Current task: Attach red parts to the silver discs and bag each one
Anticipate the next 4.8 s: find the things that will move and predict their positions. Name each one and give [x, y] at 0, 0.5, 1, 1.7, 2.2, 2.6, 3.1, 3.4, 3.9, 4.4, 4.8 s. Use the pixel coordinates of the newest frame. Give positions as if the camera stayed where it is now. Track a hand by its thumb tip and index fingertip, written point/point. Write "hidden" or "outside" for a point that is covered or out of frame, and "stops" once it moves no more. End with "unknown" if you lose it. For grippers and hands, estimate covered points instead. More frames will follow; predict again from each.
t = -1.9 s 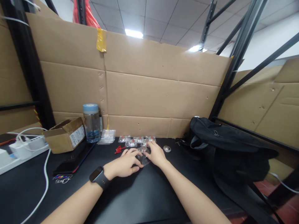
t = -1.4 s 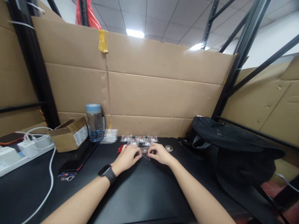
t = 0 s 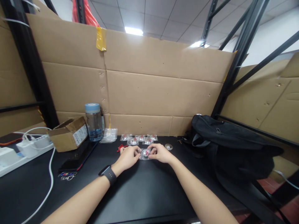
clear plastic bag: [145, 154] [159, 144] stops
silver disc with red part: [145, 154] [160, 144] [158, 143] stops
silver disc: hidden hidden [167, 146] [158, 145] [142, 149] [142, 149] [142, 148] [143, 147] [142, 148] [148, 157] [149, 158]
small red part: hidden hidden hidden [135, 150] [140, 149] hidden hidden hidden [142, 150] [149, 155] [150, 156]
left hand: [139, 155]/[141, 153] [137, 154]/[140, 151] [126, 150]/[128, 146] [135, 149]/[136, 151] [141, 149]/[142, 150] [141, 149]/[141, 151] [140, 149]/[141, 151] [140, 148]/[141, 150] [139, 144]/[140, 146] [123, 150]/[124, 147] [127, 148]/[127, 149]
right hand: [148, 158]/[148, 151] [165, 146]/[162, 140] [167, 148]/[164, 143] [154, 150]/[151, 142] [143, 155]/[141, 144] [143, 155]/[142, 144] [142, 155]/[142, 144] [143, 153]/[145, 150] [145, 150]/[146, 152] [150, 153]/[151, 154] [166, 154]/[163, 147]

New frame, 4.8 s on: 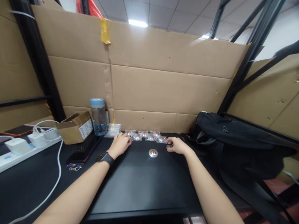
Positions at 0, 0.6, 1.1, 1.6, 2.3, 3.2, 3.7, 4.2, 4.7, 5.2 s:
silver disc: [169, 146] [164, 140] [147, 142] [146, 143] [146, 140] [144, 152] [140, 155] stops
clear plastic bag: hidden hidden hidden hidden hidden hidden hidden [114, 129] [143, 142] [146, 145]
small red part: hidden [145, 144] [146, 143] hidden hidden [145, 151] [141, 153] [141, 153] hidden hidden
left hand: [130, 143]/[130, 144] [145, 146]/[145, 145] [146, 144]/[146, 145] [145, 143]/[145, 144] [145, 142]/[145, 143] [146, 154]/[146, 150] [136, 144]/[138, 140] [115, 132]/[116, 133] [149, 151]/[152, 152] [142, 152]/[141, 156]
right hand: [169, 151]/[166, 144] [164, 146]/[162, 139] [148, 150]/[148, 140] [145, 150]/[147, 141] [149, 142]/[147, 144] [148, 149]/[148, 151] [150, 148]/[149, 146] [152, 149]/[151, 146] [156, 154]/[153, 154] [156, 154]/[152, 154]

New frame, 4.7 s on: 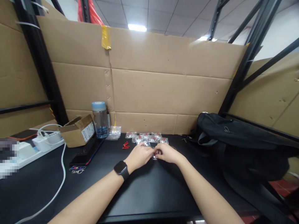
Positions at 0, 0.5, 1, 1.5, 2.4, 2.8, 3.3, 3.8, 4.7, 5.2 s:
silver disc: [156, 156] [153, 157] [154, 158] [153, 158] [158, 157] [162, 134] [152, 139] [148, 142] [151, 144] [161, 151]
silver disc: [143, 157] [143, 158] [143, 154] [140, 157] [144, 147] [142, 141] [145, 140] [146, 142] [150, 144] [160, 152]
clear plastic bag: [144, 144] [148, 147] [148, 147] [148, 147] hidden hidden hidden hidden hidden [148, 149]
small red part: hidden hidden hidden hidden hidden [163, 135] [154, 138] hidden hidden hidden
left hand: [151, 153]/[153, 154] [143, 154]/[142, 158] [143, 150]/[141, 154] [141, 154]/[139, 159] [141, 145]/[142, 147] [141, 141]/[141, 143] [144, 141]/[144, 143] [145, 143]/[146, 146] [144, 146]/[143, 144] [150, 164]/[154, 159]
right hand: [157, 157]/[154, 156] [158, 156]/[153, 156] [158, 156]/[157, 158] [158, 158]/[156, 158] [158, 153]/[158, 154] [165, 133]/[164, 134] [155, 139]/[155, 140] [151, 143]/[151, 143] [150, 148]/[149, 141] [159, 156]/[159, 152]

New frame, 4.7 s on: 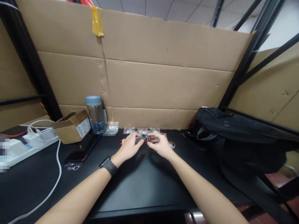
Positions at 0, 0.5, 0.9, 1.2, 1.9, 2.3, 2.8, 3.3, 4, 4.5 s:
silver disc: [149, 139] [160, 146] [154, 148] [152, 149] [149, 144] [148, 142] [146, 142] [146, 145] [143, 146] [146, 145]
silver disc: [148, 139] [159, 147] [153, 149] [151, 150] [148, 145] [147, 143] [146, 142] [145, 145] [143, 146] [145, 145]
left hand: [142, 141]/[142, 139] [148, 159]/[152, 154] [147, 161]/[152, 156] [147, 162]/[153, 156] [141, 159]/[149, 158] [135, 160]/[145, 159] [142, 149]/[144, 143] [142, 148]/[141, 150] [138, 142]/[136, 142] [142, 145]/[141, 147]
right hand: [148, 143]/[147, 136] [157, 151]/[157, 147] [154, 153]/[154, 149] [155, 153]/[154, 150] [147, 145]/[153, 143] [150, 146]/[151, 142] [155, 145]/[151, 142] [150, 145]/[151, 148] [147, 153]/[143, 144] [150, 142]/[147, 143]

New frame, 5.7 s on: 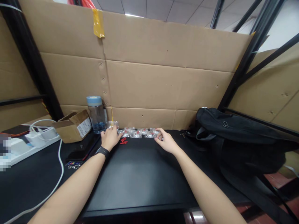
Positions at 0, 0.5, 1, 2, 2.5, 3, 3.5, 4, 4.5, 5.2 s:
bunch of small red parts: [123, 141] [128, 145] [133, 153] stops
clear plastic bag: hidden hidden [112, 126] [123, 121] [154, 142] stops
silver disc: hidden [170, 144] [169, 144] [168, 139] [168, 140] [170, 137] [160, 134] [145, 139] [142, 140] [142, 140]
left hand: [122, 132]/[118, 129] [130, 146]/[129, 146] [116, 134]/[119, 131] [121, 128]/[123, 128] [140, 145]/[142, 143] [135, 147]/[134, 149] [136, 142]/[136, 143] [146, 142]/[146, 142] [146, 142]/[148, 139] [145, 142]/[145, 142]
right hand: [157, 139]/[155, 131] [171, 149]/[167, 142] [171, 148]/[167, 142] [168, 144]/[165, 139] [168, 145]/[165, 141] [169, 142]/[167, 137] [160, 139]/[157, 131] [148, 144]/[147, 136] [144, 146]/[145, 138] [144, 146]/[145, 137]

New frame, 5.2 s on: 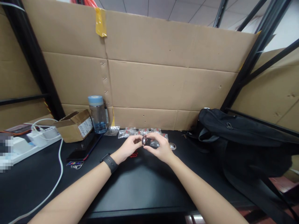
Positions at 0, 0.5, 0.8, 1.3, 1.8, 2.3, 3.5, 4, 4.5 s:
silver disc: [144, 141] [145, 139] [145, 138] [147, 140] [145, 140] [138, 140] [136, 144] [136, 144] hidden
silver disc: hidden hidden hidden hidden hidden [168, 139] [167, 132] [148, 136] [144, 138]
small red part: [142, 141] [144, 141] [144, 141] [146, 141] [148, 141] [138, 139] [136, 142] hidden hidden
small red part: hidden hidden hidden hidden hidden hidden [133, 138] [143, 137] [142, 138]
left hand: [146, 142]/[146, 143] [144, 140]/[145, 141] [143, 139]/[143, 141] [146, 141]/[146, 142] [146, 147]/[147, 136] [139, 145]/[142, 135] [135, 139]/[132, 141] [143, 136]/[143, 137] [143, 137]/[144, 138]
right hand: [146, 147]/[146, 138] [146, 146]/[146, 138] [148, 142]/[146, 139] [149, 142]/[148, 143] [152, 142]/[153, 142] [166, 141]/[164, 137] [167, 138]/[166, 128] [148, 143]/[149, 134] [145, 145]/[145, 135]

